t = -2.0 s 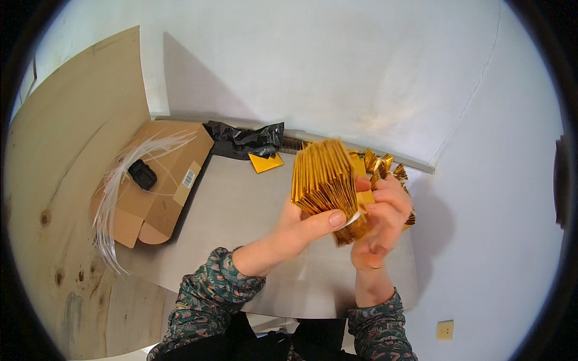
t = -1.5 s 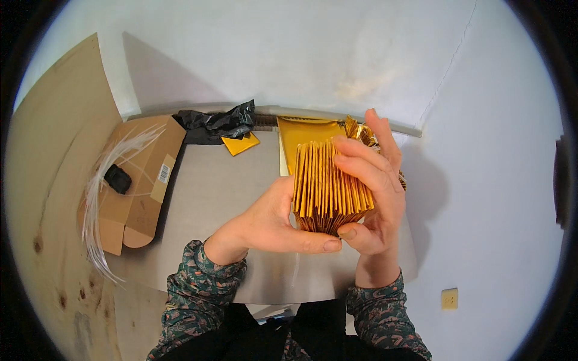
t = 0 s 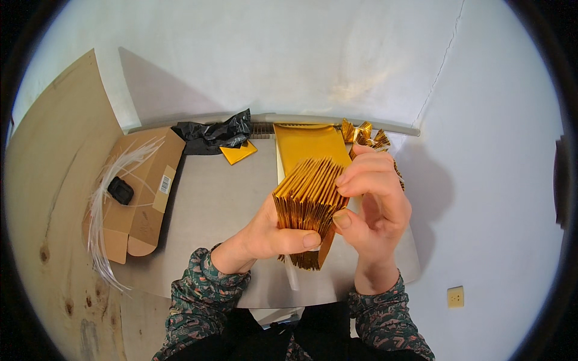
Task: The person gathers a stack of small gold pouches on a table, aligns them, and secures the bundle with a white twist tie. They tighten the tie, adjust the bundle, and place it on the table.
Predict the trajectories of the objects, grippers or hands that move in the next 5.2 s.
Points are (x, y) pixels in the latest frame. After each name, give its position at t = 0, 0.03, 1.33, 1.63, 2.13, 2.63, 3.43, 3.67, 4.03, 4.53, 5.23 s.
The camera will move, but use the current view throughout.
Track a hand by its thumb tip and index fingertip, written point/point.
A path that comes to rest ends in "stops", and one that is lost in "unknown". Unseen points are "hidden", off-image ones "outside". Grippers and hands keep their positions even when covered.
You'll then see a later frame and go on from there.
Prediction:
tied bundle of gold pouches: (309, 209) (309, 208) (285, 229) (278, 228) (287, 227) (265, 221) (254, 249) (260, 248) (273, 241) (314, 236) (335, 234)
left hand: (318, 237)/(334, 185) (319, 236)/(334, 183) (289, 249)/(321, 215) (293, 254)/(310, 217) (309, 253)/(315, 225) (272, 209)/(307, 190) (276, 272)/(295, 216) (282, 272)/(300, 216) (298, 273)/(310, 229) (334, 260)/(338, 235) (351, 251)/(355, 232)
right hand: (325, 211)/(344, 189) (326, 210)/(345, 187) (306, 226)/(310, 219) (292, 245)/(305, 229) (300, 240)/(317, 228) (279, 283)/(298, 172) (258, 296)/(268, 197) (261, 294)/(273, 208) (292, 298)/(309, 232) (340, 240)/(353, 228) (362, 243)/(373, 232)

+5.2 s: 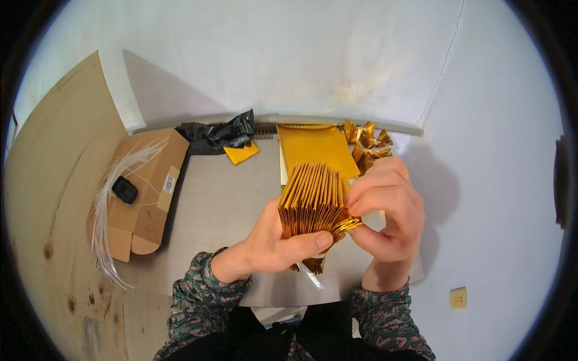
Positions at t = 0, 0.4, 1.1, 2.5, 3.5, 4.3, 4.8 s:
tied bundle of gold pouches: (314, 213) (317, 215) (328, 219) (281, 236) (298, 229) (311, 227) (255, 255)
left hand: (331, 231)/(338, 213) (335, 236)/(345, 216) (345, 249)/(353, 223) (303, 253)/(315, 233) (315, 264)/(319, 224) (331, 252)/(333, 216) (238, 194)/(277, 216)
right hand: (344, 224)/(351, 209) (349, 221)/(350, 213) (358, 224)/(362, 209) (278, 303)/(272, 207) (294, 243)/(285, 211) (314, 238)/(306, 201) (268, 274)/(258, 208)

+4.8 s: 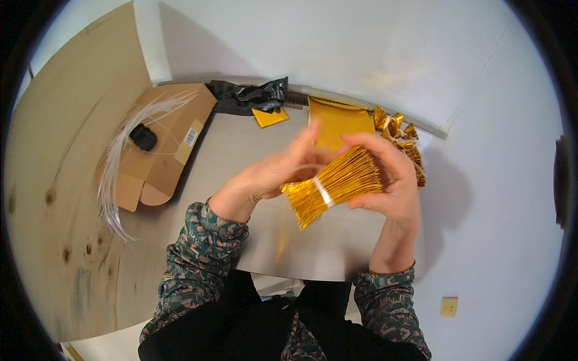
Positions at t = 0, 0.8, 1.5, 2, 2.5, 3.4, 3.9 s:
tied bundle of gold pouches: (334, 185) (225, 313) (265, 299) (282, 355) outside (271, 288) (292, 277)
left hand: (313, 125)/(340, 160) (182, 311)/(168, 212) (176, 284)/(231, 251) (150, 355)/(247, 310) outside/(229, 330) (279, 307)/(282, 279) (287, 282)/(258, 249)
right hand: (343, 209)/(347, 135) outside/(313, 251) (278, 355)/(343, 219) outside/(343, 314) outside/(330, 347) (291, 310)/(293, 274) (299, 287)/(316, 252)

